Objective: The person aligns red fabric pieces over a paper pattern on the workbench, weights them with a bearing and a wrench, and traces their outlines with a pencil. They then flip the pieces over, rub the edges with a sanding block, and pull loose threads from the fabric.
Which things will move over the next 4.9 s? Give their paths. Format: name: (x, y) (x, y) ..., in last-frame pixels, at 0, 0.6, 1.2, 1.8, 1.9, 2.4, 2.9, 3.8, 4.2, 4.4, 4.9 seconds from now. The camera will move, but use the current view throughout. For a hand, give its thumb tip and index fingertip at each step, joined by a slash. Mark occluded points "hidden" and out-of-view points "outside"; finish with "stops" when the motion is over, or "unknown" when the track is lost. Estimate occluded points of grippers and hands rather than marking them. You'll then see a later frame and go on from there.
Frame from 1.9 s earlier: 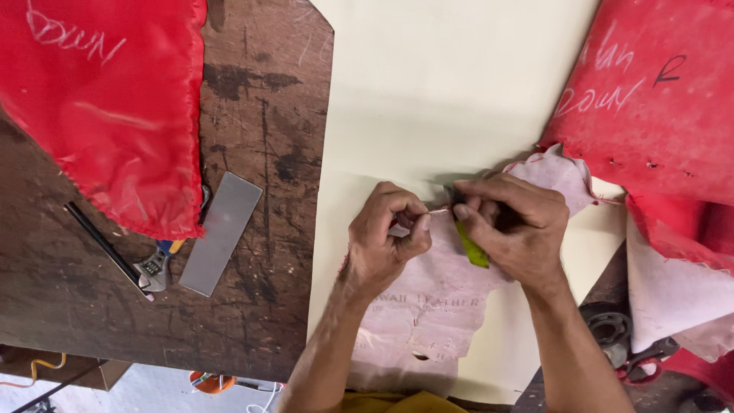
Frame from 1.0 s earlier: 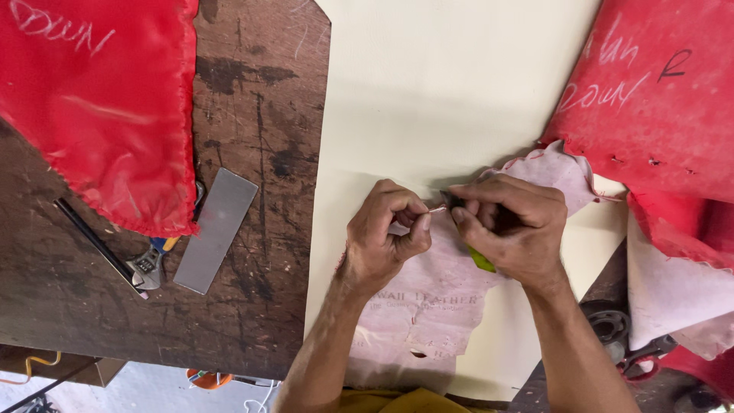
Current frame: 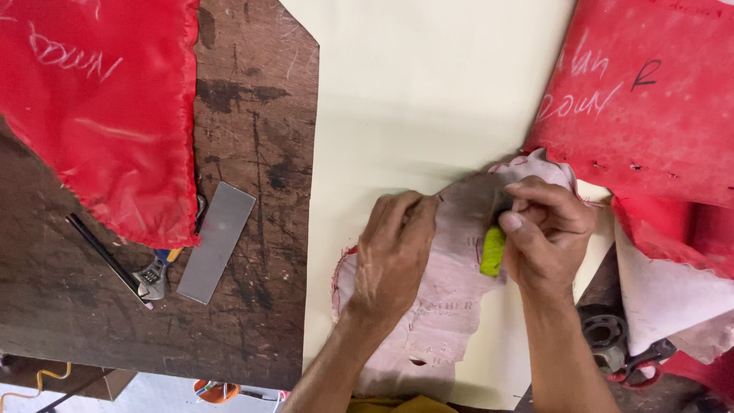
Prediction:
blade with yellow-green wrapped handle: (494, 237) (450, 249) (447, 246) (447, 243) (459, 238) (479, 242) (443, 251) (430, 241) (461, 241) (470, 239) (434, 250)
red leather piece with pale pink backing: (455, 270) (434, 273) (428, 274) (428, 275) (434, 274) (450, 268) (430, 275) (419, 272) (427, 268) (442, 269) (430, 277)
left hand: (437, 215)/(434, 200) (402, 210)/(376, 211) (374, 223)/(341, 228) (369, 234)/(343, 228) (395, 240)/(388, 222) (419, 222)/(418, 204) (409, 221)/(406, 210) (368, 225)/(373, 220) (394, 235)/(393, 225) (415, 233)/(411, 216) (407, 231)/(407, 213)
right hand: (503, 219)/(511, 196) (443, 216)/(440, 196) (440, 217)/(434, 199) (443, 216)/(443, 195) (456, 214)/(459, 191) (478, 218)/(486, 196) (438, 218)/(438, 201) (431, 216)/(429, 195) (461, 213)/(465, 191) (474, 210)/(480, 192) (434, 222)/(434, 202)

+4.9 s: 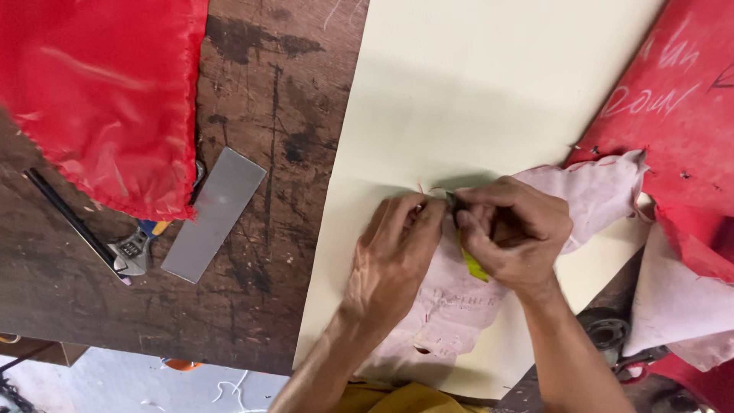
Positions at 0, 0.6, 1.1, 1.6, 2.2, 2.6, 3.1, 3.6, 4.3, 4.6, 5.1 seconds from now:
blade with yellow-green wrapped handle: (466, 245) (460, 238) (500, 246) (466, 245) (449, 257) (445, 249) (446, 258) (446, 258) (446, 260) (450, 254) (449, 253)
red leather piece with pale pink backing: (456, 273) (453, 277) (467, 265) (454, 276) (454, 292) (452, 292) (450, 293) (448, 291) stops
left hand: (432, 220)/(436, 202) (434, 224)/(427, 210) (432, 236)/(423, 228) (436, 231)/(433, 208) (408, 234)/(416, 213) (408, 235)/(413, 216) (401, 237)/(411, 214) (412, 231)/(412, 218) stops
right hand: (467, 215)/(472, 194) (463, 208)/(466, 188) (504, 216)/(508, 198) (466, 217)/(471, 197) (446, 219)/(447, 199) (441, 219)/(444, 196) (443, 222)/(443, 202) (440, 219)/(442, 198) (440, 222)/(441, 201) (445, 224)/(447, 203) (444, 222)/(447, 202)

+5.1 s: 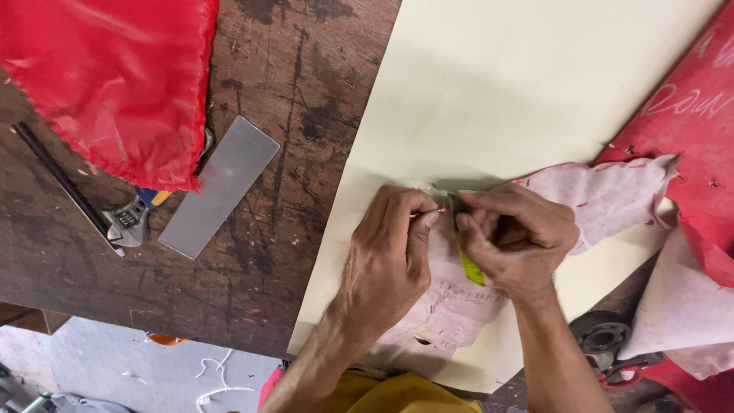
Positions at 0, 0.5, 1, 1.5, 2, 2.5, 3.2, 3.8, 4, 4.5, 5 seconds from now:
blade with yellow-green wrapped handle: (464, 244) (511, 232) (479, 269) (410, 240) (414, 237) (414, 230) (414, 223) (412, 219) (415, 217) (414, 217) (410, 226)
red leather piece with pale pink backing: (459, 282) (473, 255) (458, 255) (499, 237) (504, 230) (504, 227) stops
left hand: (429, 215)/(426, 205) (431, 216)/(438, 195) (414, 205)/(434, 183) (398, 189)/(411, 178) (411, 188)/(412, 177) (406, 186)/(409, 177) (403, 180)/(409, 169) (402, 173)/(408, 163) (394, 172)/(401, 165) (394, 171)/(402, 164) (341, 105)/(351, 106)
right hand: (461, 212)/(468, 191) (524, 204)/(530, 188) (506, 239)/(518, 219) (427, 211)/(444, 196) (426, 207)/(441, 191) (426, 203)/(440, 186) (425, 199)/(437, 179) (423, 198)/(434, 177) (428, 198)/(440, 179) (424, 196)/(437, 175) (421, 198)/(427, 179)

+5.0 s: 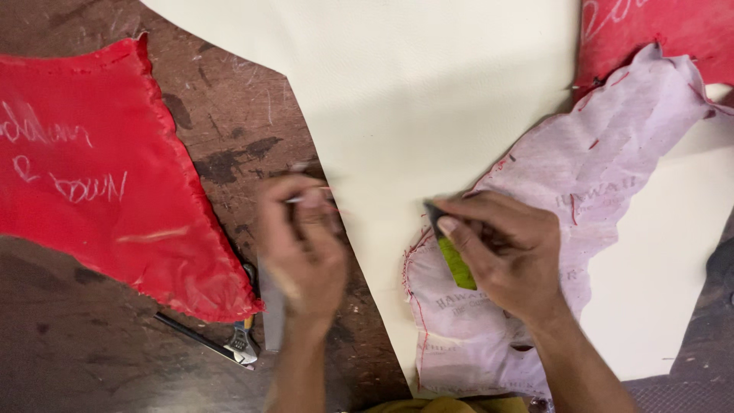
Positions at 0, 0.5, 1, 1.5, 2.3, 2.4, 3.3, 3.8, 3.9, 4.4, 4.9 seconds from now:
blade with yellow-green wrapped handle: (451, 250) (485, 250) (458, 255) (460, 257) (449, 287) (456, 292) (451, 292) (452, 300) (456, 304) (460, 305) (463, 305)
red leather piece with pale pink backing: (550, 200) (470, 262) (538, 205) (541, 201) (534, 227) (535, 228) (535, 234) stops
left hand: (329, 191)/(337, 187) (372, 270)/(381, 258) (423, 260)/(416, 247) (425, 263)/(414, 255) (403, 262)/(397, 262) (402, 265)/(397, 264) (391, 277)/(390, 277) stops
right hand: (447, 219)/(442, 200) (487, 222)/(487, 195) (458, 235)/(457, 208) (460, 234)/(456, 210) (433, 256)/(416, 240) (433, 259)/(415, 243) (429, 260)/(413, 243) (424, 265)/(408, 248) (420, 266)/(405, 249) (428, 266)/(408, 248) (428, 267)/(408, 248)

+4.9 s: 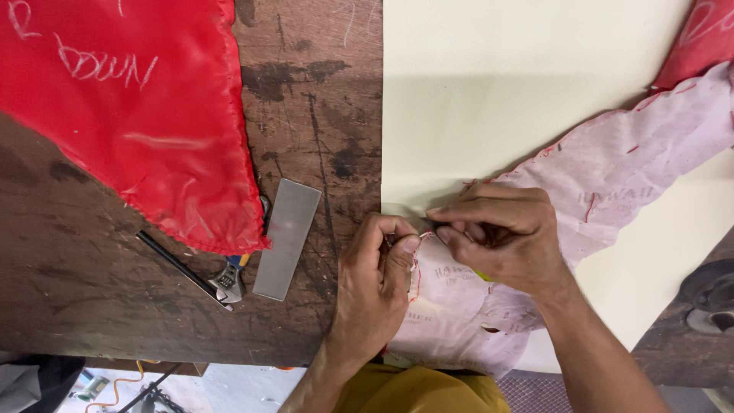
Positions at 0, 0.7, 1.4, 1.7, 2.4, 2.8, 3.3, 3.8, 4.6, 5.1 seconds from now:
blade with yellow-green wrapped handle: (479, 272) (481, 272) (468, 255) (471, 258) (477, 265) (474, 268) (473, 275) (470, 275) (513, 218) (482, 229)
red leather piece with pale pink backing: (563, 221) (564, 221) (562, 219) (565, 217) (565, 219) (562, 219) (560, 222) (556, 220) (517, 260) (499, 266)
left hand: (414, 237)/(408, 235) (413, 239)/(409, 238) (416, 243)/(411, 246) (414, 244)/(407, 247) (401, 250)/(397, 253) (403, 250)/(399, 251) (390, 260)/(385, 259) (390, 268)/(386, 267) (462, 197)/(457, 171) (439, 203)/(443, 181)
right hand: (450, 232)/(439, 209) (452, 235)/(437, 212) (445, 237)/(434, 212) (451, 237)/(437, 217) (453, 235)/(437, 212) (446, 240)/(434, 220) (448, 245)/(431, 226) (438, 246)/(427, 225) (519, 187)/(535, 168) (474, 190)/(477, 171)

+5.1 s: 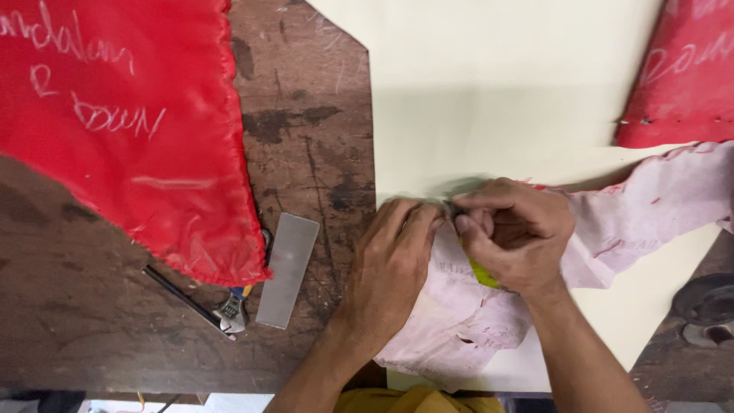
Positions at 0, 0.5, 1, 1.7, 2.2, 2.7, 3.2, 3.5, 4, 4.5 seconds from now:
blade with yellow-green wrapped handle: (475, 258) (475, 265) (471, 267) (482, 249) (514, 242) (481, 263) (479, 263) (478, 267) (479, 270) (484, 272)
red leather piece with pale pink backing: (493, 293) (491, 299) (488, 306) (489, 292) (510, 287) (505, 299) (503, 300) (503, 304) stops
left hand: (434, 233)/(436, 212) (426, 241)/(426, 234) (395, 252)/(392, 244) (409, 250)/(411, 242) (455, 226)/(460, 198) (434, 235)/(442, 214) (432, 238)/(435, 220) (416, 246)/(419, 231) (419, 250)/(423, 235) (419, 247)/(421, 237)
right hand: (466, 220)/(467, 202) (461, 226)/(452, 209) (457, 234)/(447, 211) (480, 217)/(486, 198) (517, 214)/(529, 198) (469, 224)/(471, 204) (465, 225)/(462, 205) (462, 228)/(460, 210) (461, 230)/(455, 212) (466, 234)/(458, 216)

